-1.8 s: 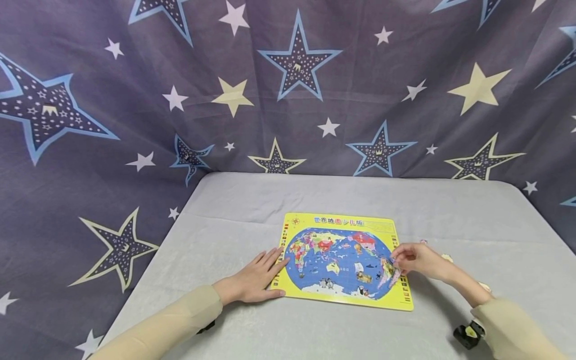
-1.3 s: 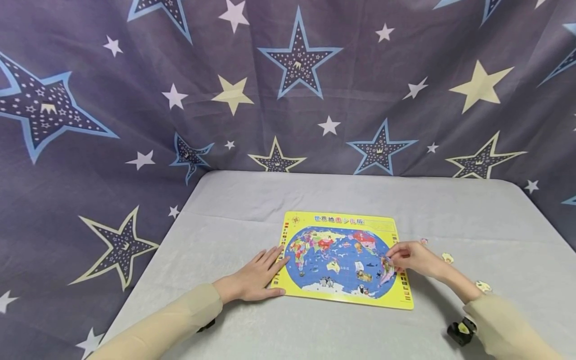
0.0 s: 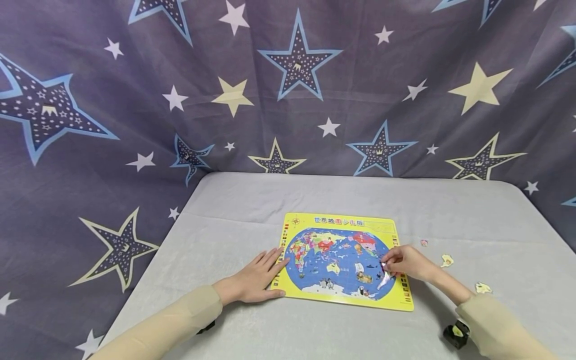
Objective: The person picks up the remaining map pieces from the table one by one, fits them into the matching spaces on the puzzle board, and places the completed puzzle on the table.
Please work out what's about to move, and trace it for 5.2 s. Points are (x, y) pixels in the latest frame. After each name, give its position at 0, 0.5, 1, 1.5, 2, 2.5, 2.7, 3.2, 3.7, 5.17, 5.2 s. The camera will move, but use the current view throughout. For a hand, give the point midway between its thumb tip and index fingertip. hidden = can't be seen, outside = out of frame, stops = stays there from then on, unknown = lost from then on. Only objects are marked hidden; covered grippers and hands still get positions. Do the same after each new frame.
right hand: (376, 264) (375, 265) (375, 266) (374, 271) (372, 271) (371, 272) (370, 274) (372, 273) (373, 270) (395, 255) (396, 254)

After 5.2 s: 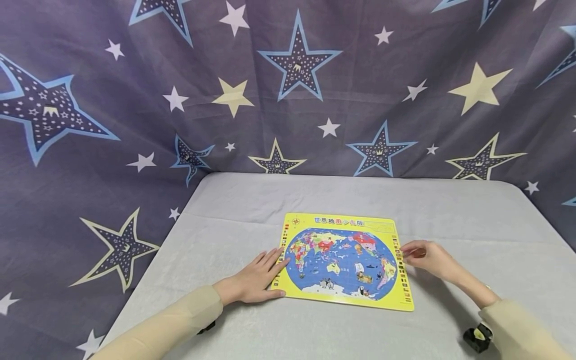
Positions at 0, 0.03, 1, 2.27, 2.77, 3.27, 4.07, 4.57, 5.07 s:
small pink map piece: (424, 242) (424, 242) (424, 242) (425, 242) (424, 243) (422, 241) (405, 247) (395, 252) (389, 256)
right hand: (395, 255) (396, 254) (414, 243) (416, 242) (416, 243) (415, 239) (400, 243) (390, 249) (384, 253)

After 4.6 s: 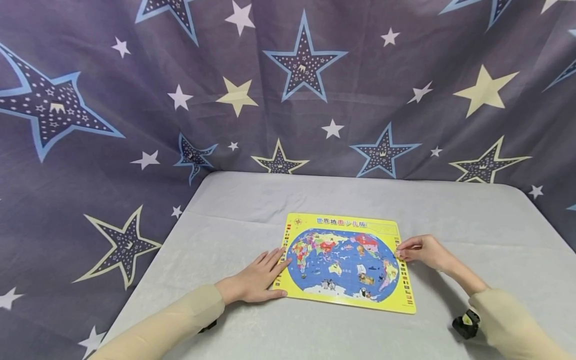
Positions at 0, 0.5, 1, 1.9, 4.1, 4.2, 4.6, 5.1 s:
small pink map piece: (398, 254) (391, 258) (388, 261) stops
right hand: (392, 251) (387, 255) (384, 258) stops

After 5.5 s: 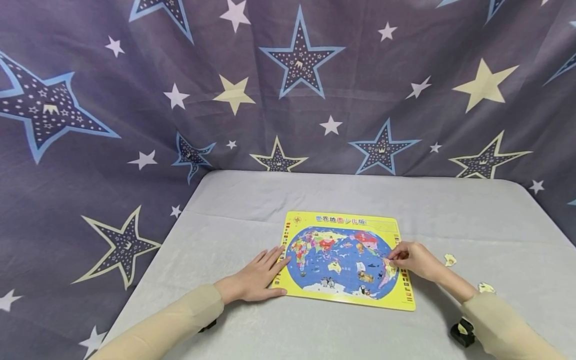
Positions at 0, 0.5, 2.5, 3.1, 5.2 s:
right hand: (382, 259) (383, 258) (418, 254) (434, 254) (440, 261)

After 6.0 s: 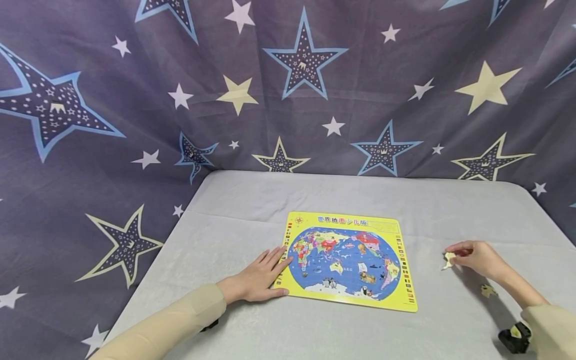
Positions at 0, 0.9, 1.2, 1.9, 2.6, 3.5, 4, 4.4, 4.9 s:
pale yellow map piece: (449, 258) (441, 254) (434, 253) (412, 258) (399, 263) (394, 266) stops
right hand: (439, 256) (431, 247) (425, 246) (404, 250) (392, 256) (386, 261) stops

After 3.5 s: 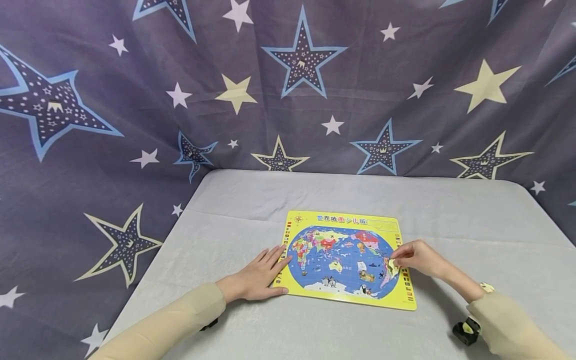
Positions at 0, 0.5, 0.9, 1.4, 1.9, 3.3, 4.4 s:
right hand: (385, 260) (384, 262) (384, 261) (385, 258) (386, 255) (380, 264) (396, 264)

